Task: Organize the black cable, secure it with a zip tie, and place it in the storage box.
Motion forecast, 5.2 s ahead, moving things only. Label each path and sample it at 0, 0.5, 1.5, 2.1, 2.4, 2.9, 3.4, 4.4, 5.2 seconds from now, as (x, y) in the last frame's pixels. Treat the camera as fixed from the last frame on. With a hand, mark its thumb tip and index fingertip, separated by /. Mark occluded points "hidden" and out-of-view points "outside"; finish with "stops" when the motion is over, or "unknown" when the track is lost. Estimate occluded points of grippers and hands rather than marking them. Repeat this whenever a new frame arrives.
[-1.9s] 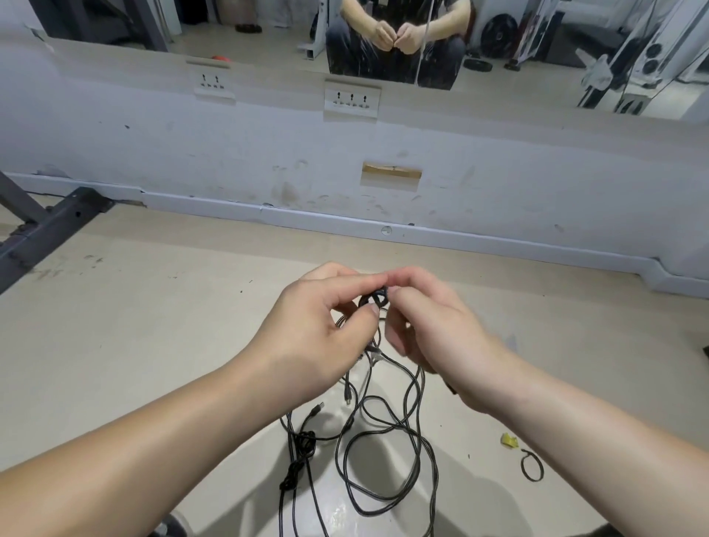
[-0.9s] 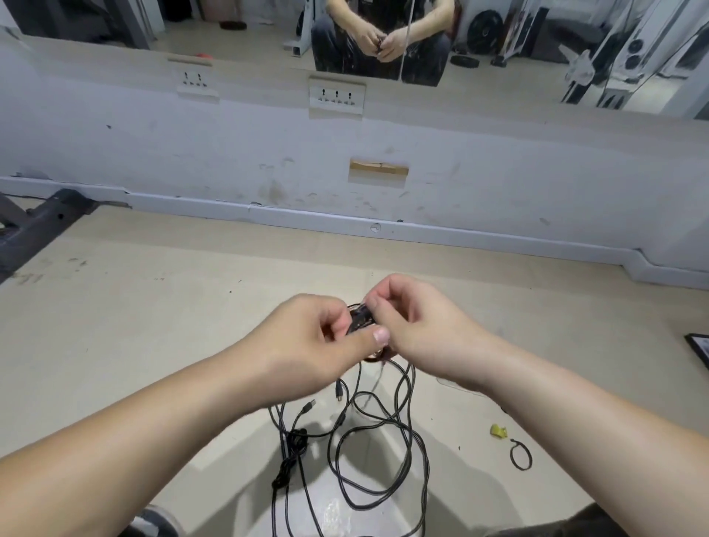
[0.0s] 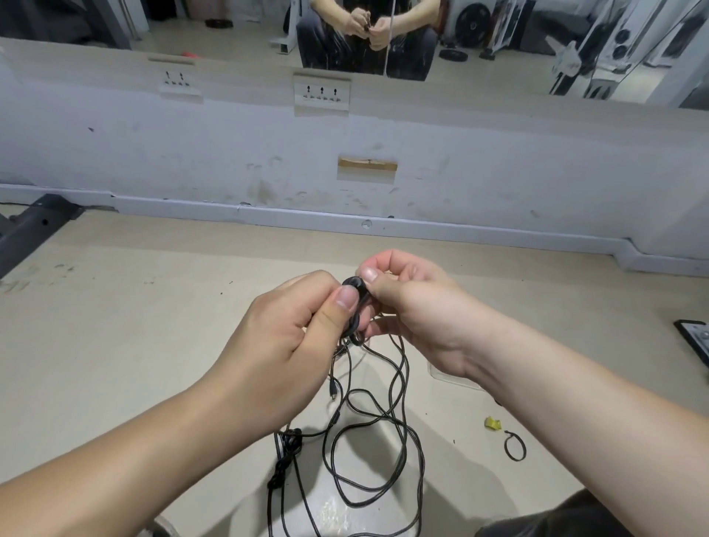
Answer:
black cable: (354, 316) (371, 306) (338, 336) (349, 282) (341, 325) (365, 325) (360, 320) (347, 329) (325, 325)
left hand: (348, 290)/(343, 327) (374, 356)/(353, 367) (356, 335)/(336, 328) (321, 290)/(318, 297) (333, 304)/(331, 307) (350, 305)/(347, 304) (331, 294)/(333, 300) (310, 275)/(311, 287) (325, 270)/(333, 274)
right hand: (360, 272)/(356, 280) (369, 283)/(367, 275) (342, 314)/(342, 315) (356, 290)/(344, 279) (335, 305)/(334, 301) (349, 289)/(363, 292) (369, 302)/(336, 273) (396, 292)/(391, 299) (309, 363)/(323, 341)

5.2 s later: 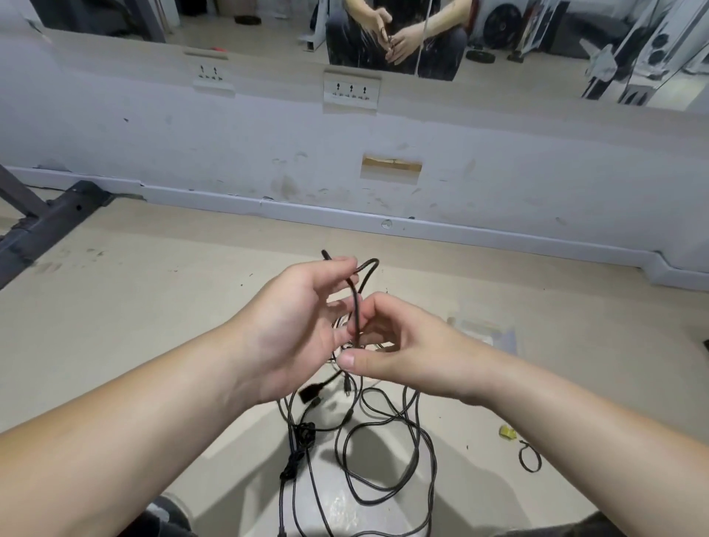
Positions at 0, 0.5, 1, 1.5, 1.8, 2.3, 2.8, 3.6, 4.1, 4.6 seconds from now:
black cable: (357, 321) (354, 309) (375, 267) (395, 330) (389, 325) (396, 312) (398, 309) (418, 321) (384, 303) (413, 317)
left hand: (359, 267)/(366, 271) (338, 282)/(329, 268) (316, 209)/(329, 242) (379, 318)/(379, 358) (390, 344)/(387, 359) (364, 281)/(368, 296) (358, 257)/(376, 284) (410, 367)/(406, 377) (343, 256)/(347, 271) (392, 367)/(385, 382)
right hand: (340, 357)/(352, 337) (382, 263)/(369, 298) (388, 279)/(394, 314) (403, 271)/(398, 273) (413, 257)/(405, 262) (382, 263)/(366, 300) (382, 248)/(364, 280) (431, 243)/(415, 258) (381, 261)/(380, 288) (418, 241)/(409, 262)

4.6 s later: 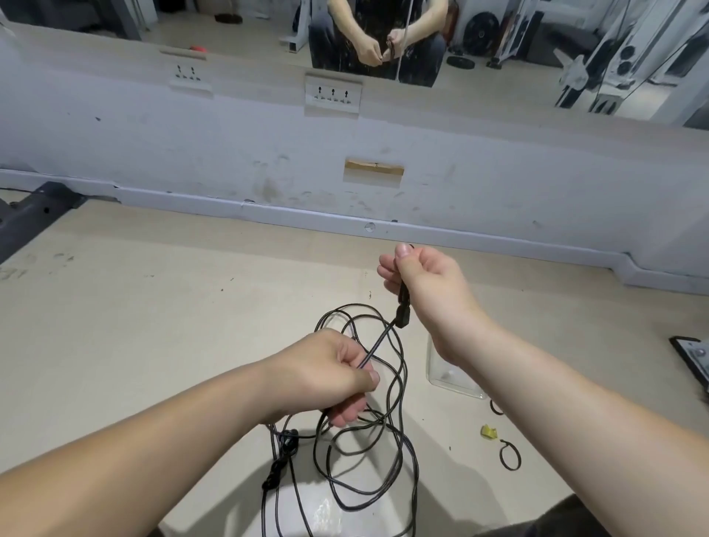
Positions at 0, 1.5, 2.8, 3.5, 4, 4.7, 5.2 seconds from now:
black cable: (393, 323) (373, 311) (381, 312) (402, 294) (368, 311) (407, 300) (366, 327)
left hand: (374, 375)/(366, 390) (337, 265)/(338, 278) (370, 322)/(368, 339) (360, 338)/(375, 353) (352, 279)/(353, 293) (378, 363)/(369, 371) (328, 258)/(327, 274)
right hand: (398, 248)/(389, 268) (364, 266)/(355, 303) (383, 264)/(384, 291) (415, 238)/(403, 262) (359, 257)/(353, 311) (404, 234)/(392, 269) (339, 271)/(345, 335)

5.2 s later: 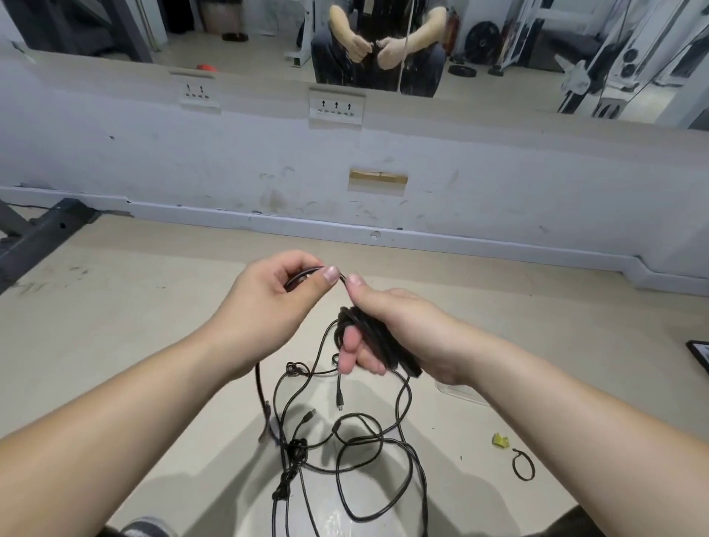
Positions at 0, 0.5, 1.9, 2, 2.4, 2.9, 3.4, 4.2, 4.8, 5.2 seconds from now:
black cable: (371, 334) (414, 296) (384, 309) (369, 327) (411, 287) (377, 332) (412, 289) (389, 350) (393, 302) (396, 303)
left hand: (332, 267)/(332, 283) (381, 384)/(381, 385) (362, 281)/(364, 301) (342, 266)/(331, 284) (352, 352)/(364, 377) (351, 280)/(345, 308) (358, 340)/(362, 369) (370, 336)/(344, 325) (347, 329)/(360, 350) (365, 375)/(373, 364)
right hand: (343, 279)/(350, 343) (410, 250)/(403, 270) (376, 264)/(369, 307) (360, 268)/(348, 330) (415, 237)/(399, 261) (360, 274)/(353, 339) (420, 236)/(402, 264) (348, 302)/(366, 359) (410, 238)/(389, 286) (387, 257)/(375, 279)

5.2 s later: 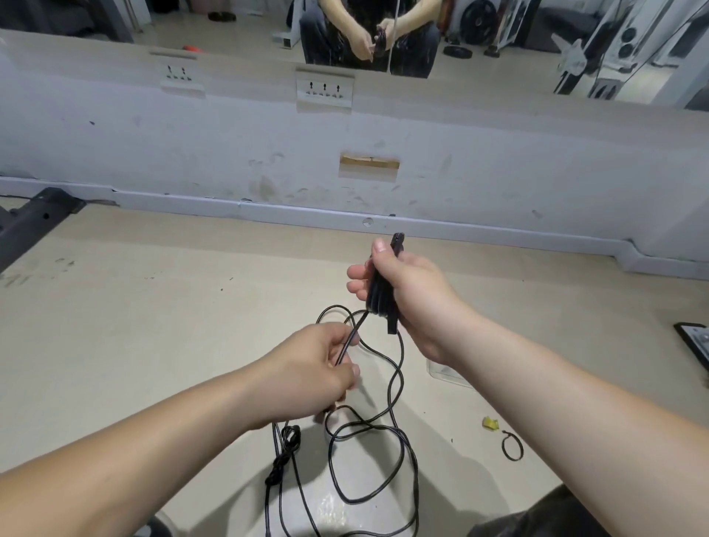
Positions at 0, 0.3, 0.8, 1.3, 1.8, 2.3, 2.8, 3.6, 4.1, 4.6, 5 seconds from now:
black cable: (382, 290) (368, 303) (361, 340) (367, 334) (378, 318) (422, 344) (474, 432) (448, 418) (434, 421) (424, 416) (422, 414)
black looped zip tie: (512, 446) (512, 446) (512, 446) (512, 446) (512, 446) (512, 446) (512, 446) (512, 446) (512, 446) (479, 446) (471, 438)
left hand: (351, 363)/(360, 351) (340, 318)/(361, 314) (343, 313)/(347, 257) (344, 283)/(366, 282) (359, 271)/(375, 272) (391, 303)/(410, 315) (465, 378)/(481, 396) (448, 382)/(441, 400) (432, 386)/(428, 397) (421, 379)/(417, 392) (419, 382)/(417, 393)
right hand: (372, 243)/(361, 266) (344, 266)/(346, 291) (335, 325)/(325, 354) (344, 309)/(350, 330) (360, 290)/(383, 294) (417, 307)/(417, 310) (487, 396)/(476, 404) (485, 443)/(485, 447) (492, 450)/(496, 452) (492, 436)/(485, 432) (483, 425)/(480, 419)

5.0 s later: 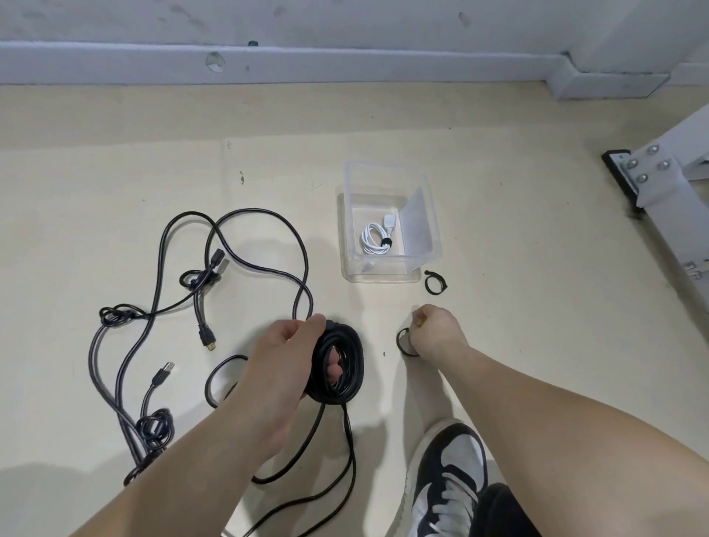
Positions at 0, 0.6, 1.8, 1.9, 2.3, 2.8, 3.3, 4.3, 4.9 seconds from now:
black cable: (335, 362) (326, 357) (330, 369) (331, 371) (333, 367) (277, 350) hidden hidden hidden
yellow cable tie strap: (419, 320) (404, 312) (419, 360) (420, 364) (387, 331) (323, 267) (285, 282) hidden hidden
black looped zip tie: (407, 342) (399, 317) (403, 324) (403, 334) stops
left hand: (321, 317)/(323, 329) (309, 307)/(312, 323) (312, 318)/(313, 332) (312, 321)/(313, 334) (315, 321)/(313, 331) (262, 294)/(269, 315) unknown
right hand: (420, 328)/(416, 320) (418, 315)/(417, 314) (414, 335)/(415, 336) (419, 346)/(411, 344) (412, 319)/(434, 337) (296, 245)/(334, 263) unknown

